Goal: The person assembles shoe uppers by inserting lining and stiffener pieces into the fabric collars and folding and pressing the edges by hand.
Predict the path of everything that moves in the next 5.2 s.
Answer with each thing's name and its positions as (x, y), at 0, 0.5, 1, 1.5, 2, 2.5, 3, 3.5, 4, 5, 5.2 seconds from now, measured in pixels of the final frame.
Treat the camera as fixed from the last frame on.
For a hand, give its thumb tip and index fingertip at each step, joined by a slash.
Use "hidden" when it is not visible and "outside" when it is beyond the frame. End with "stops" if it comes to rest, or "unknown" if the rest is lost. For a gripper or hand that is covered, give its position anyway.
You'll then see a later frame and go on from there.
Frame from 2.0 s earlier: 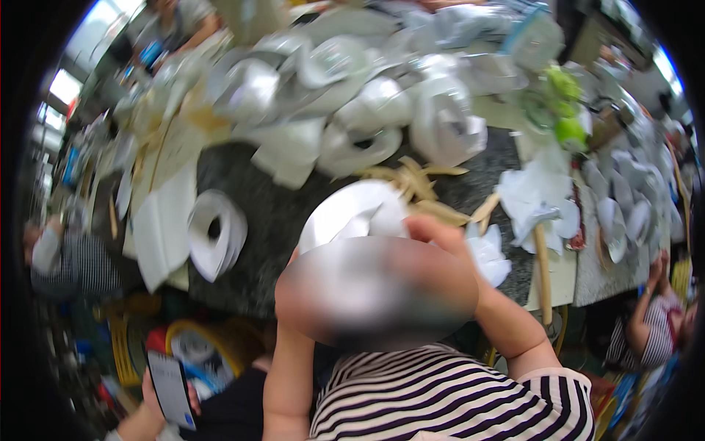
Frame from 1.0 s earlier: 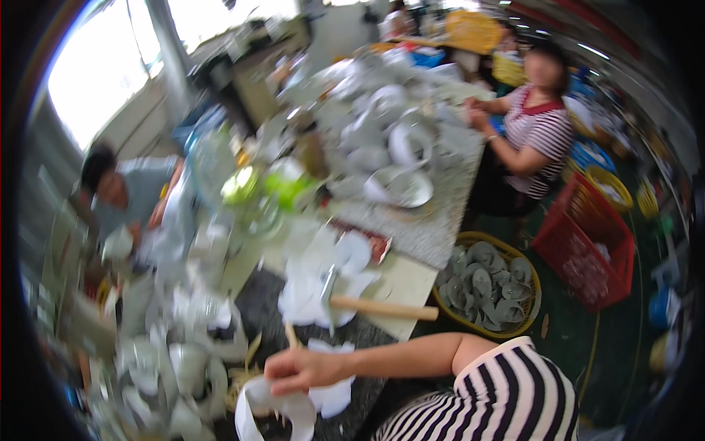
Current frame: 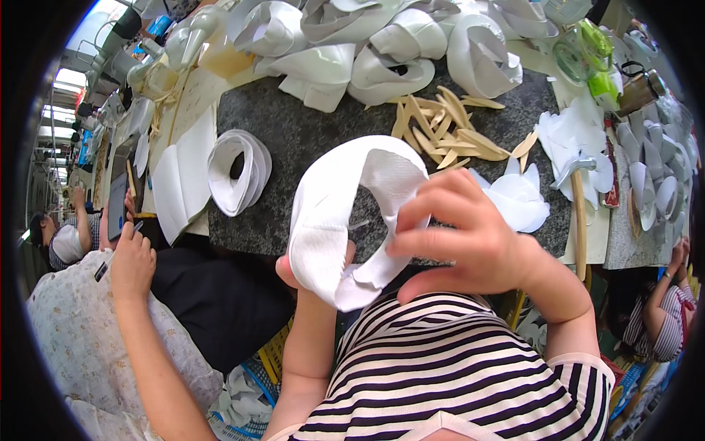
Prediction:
white shoe upper with rhinestone bow: (355, 220) (359, 224) (339, 236) (365, 251) (357, 220) (375, 219) (391, 220) (362, 193) (351, 183) stops
left hand: (277, 254)/(314, 222) (311, 269)/(326, 271) (326, 283)/(328, 312) (329, 337)/(343, 325) (323, 259)/(341, 287) (290, 233)/(298, 214) (306, 231)/(328, 205) (334, 229)/(346, 184) (355, 253)/(354, 203) (361, 243)/(355, 203) (361, 238)/(350, 205)
right hand: (409, 274)/(409, 244) (393, 283)/(392, 267) (395, 268)/(411, 243) (383, 263)/(381, 256) (396, 250)/(394, 266) (406, 190)/(404, 151) (348, 156)/(344, 149) (365, 202)/(384, 193) (360, 202)/(365, 192) (393, 238)/(387, 227) (405, 231)/(397, 223)

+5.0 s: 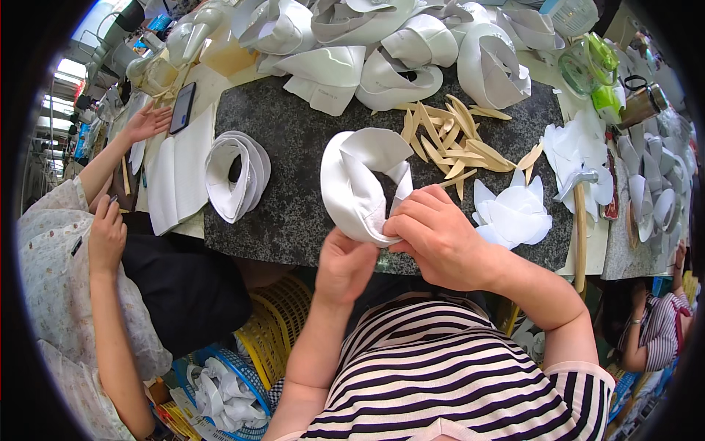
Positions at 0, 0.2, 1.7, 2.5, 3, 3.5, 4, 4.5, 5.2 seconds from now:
white shoe upper with rhinestone bow: (366, 185) (362, 184) (368, 194) (361, 200) (370, 186) (349, 193) (365, 196) (360, 200) (373, 187)
left hand: (367, 251)/(362, 209) (367, 246)/(357, 212) (387, 237)/(379, 219) (375, 236)/(371, 217) (367, 228)/(354, 201) (350, 221)/(339, 196) (352, 231)/(348, 198) (348, 238)/(345, 197) (352, 224)/(344, 190)
right hand: (400, 246)/(394, 235) (412, 240)/(405, 232) (402, 240)/(406, 228) (402, 241)/(402, 231) (393, 225)/(389, 209) (384, 237)/(394, 222) (405, 240)/(386, 227) (389, 217)/(383, 188) (417, 204)/(428, 190)

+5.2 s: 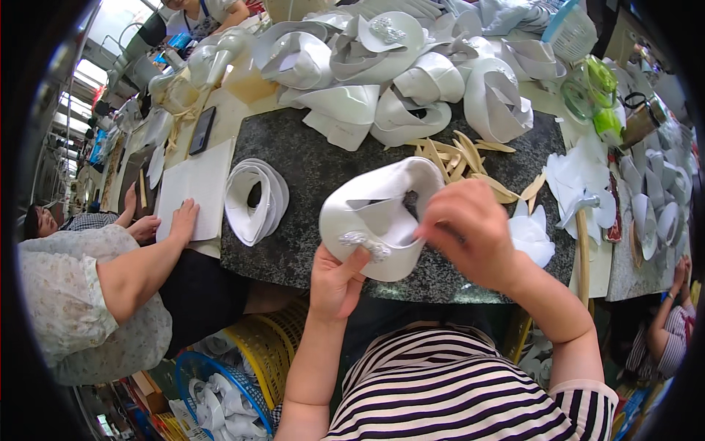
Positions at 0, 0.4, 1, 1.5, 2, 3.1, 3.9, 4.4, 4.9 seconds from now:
white shoe upper with rhinestone bow: (380, 218) (380, 219) (393, 228) (354, 240) (407, 263) (374, 230) (372, 227) (373, 242) (364, 244)
left hand: (360, 253)/(354, 221) (370, 255)/(363, 229) (379, 264)/(378, 231) (335, 258)/(329, 214) (367, 279)/(376, 238) (368, 263)/(358, 237) (373, 259)/(367, 241) (368, 267)/(364, 233) (329, 259)/(338, 228)
right hand: (420, 234)/(430, 221) (404, 259)/(404, 243) (419, 262)/(408, 251) (404, 256)/(400, 231) (401, 264)/(394, 258) (390, 277)/(387, 254) (382, 264)/(383, 247) (396, 264)/(393, 262) (387, 234)/(376, 217)

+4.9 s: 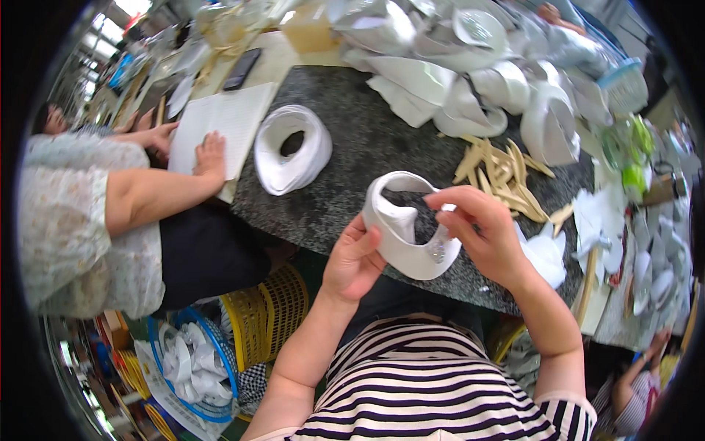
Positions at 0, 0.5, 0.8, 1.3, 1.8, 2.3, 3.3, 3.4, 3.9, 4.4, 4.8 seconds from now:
white shoe upper with rhinestone bow: (412, 225) (420, 235) (422, 227) (434, 213) (416, 205) (416, 226) (410, 206) (413, 206) (408, 209) (403, 208) (399, 207)
left hand: (372, 231)/(385, 202) (394, 252)/(403, 219) (386, 243)/(394, 209) (385, 256)/(390, 216) (364, 239)/(378, 213) (395, 247)/(404, 221) (397, 230)/(404, 212) (397, 231)/(402, 213) (394, 239)/(399, 210) (390, 231)/(393, 214) (386, 244)/(386, 211)
right hand: (439, 221)/(433, 202) (413, 226)/(420, 213) (420, 243)/(431, 228) (416, 264)/(418, 255) (419, 245)/(417, 224) (415, 221)/(409, 220) (416, 203)/(406, 195) (416, 204)/(406, 198) (410, 213)/(400, 201) (409, 204)/(405, 200) (400, 217)/(394, 209)

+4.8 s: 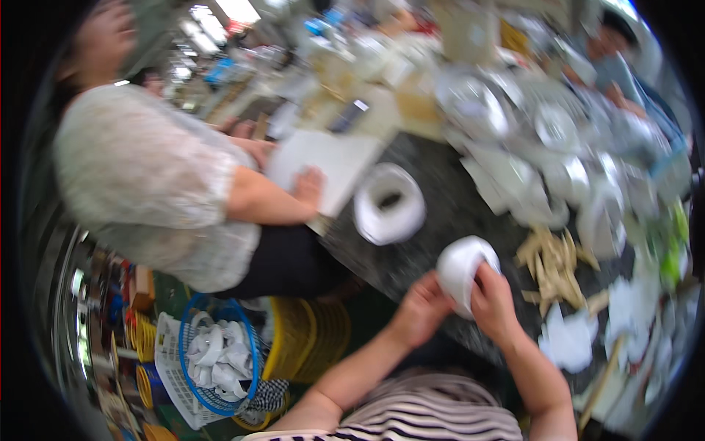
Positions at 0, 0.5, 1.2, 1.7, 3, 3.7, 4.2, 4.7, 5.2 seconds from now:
white shoe upper with rhinestone bow: (467, 272) (478, 267) (482, 276) (470, 287) (471, 290) (459, 291) (457, 291) (468, 284) (450, 299)
left hand: (450, 300)/(456, 273) (440, 296)/(445, 271) (449, 303)/(454, 275) (461, 323)/(473, 307) (453, 330)/(466, 309) (448, 327)/(457, 312) (447, 325)/(459, 308) (450, 322)/(459, 310) (438, 324)/(451, 309)
right hand: (466, 281)/(463, 273) (454, 304)/(466, 288) (458, 305)/(470, 294) (476, 342)/(477, 327) (484, 339)/(480, 318) (481, 337)/(476, 318) (483, 341)/(481, 322) (485, 339)/(482, 325) (476, 349)/(470, 330)

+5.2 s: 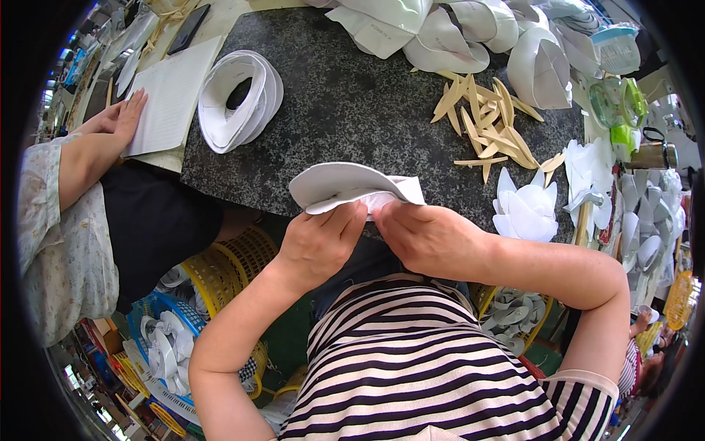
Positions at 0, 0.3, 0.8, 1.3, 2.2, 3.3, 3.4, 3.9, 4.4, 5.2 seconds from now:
white shoe upper with rhinestone bow: (356, 190) (360, 173) (363, 171) (345, 194) (355, 190) (340, 172) (342, 169) (337, 191) (342, 194) (368, 162)
left hand: (351, 228)/(360, 204) (354, 220)/(362, 199) (356, 224)/(362, 197) (358, 230)/(356, 209) (361, 231)/(362, 213) (354, 217)/(359, 196) (353, 216)/(358, 198) (345, 227)/(351, 206) (348, 243)/(352, 217) (347, 218)/(364, 187)
right hand: (413, 244)/(396, 222) (407, 227)/(387, 197) (413, 229)/(394, 208) (429, 229)/(418, 209) (416, 225)/(401, 210) (402, 222)/(388, 204) (403, 221)/(389, 206) (409, 229)/(387, 213) (411, 240)/(401, 228) (444, 197)/(429, 181)

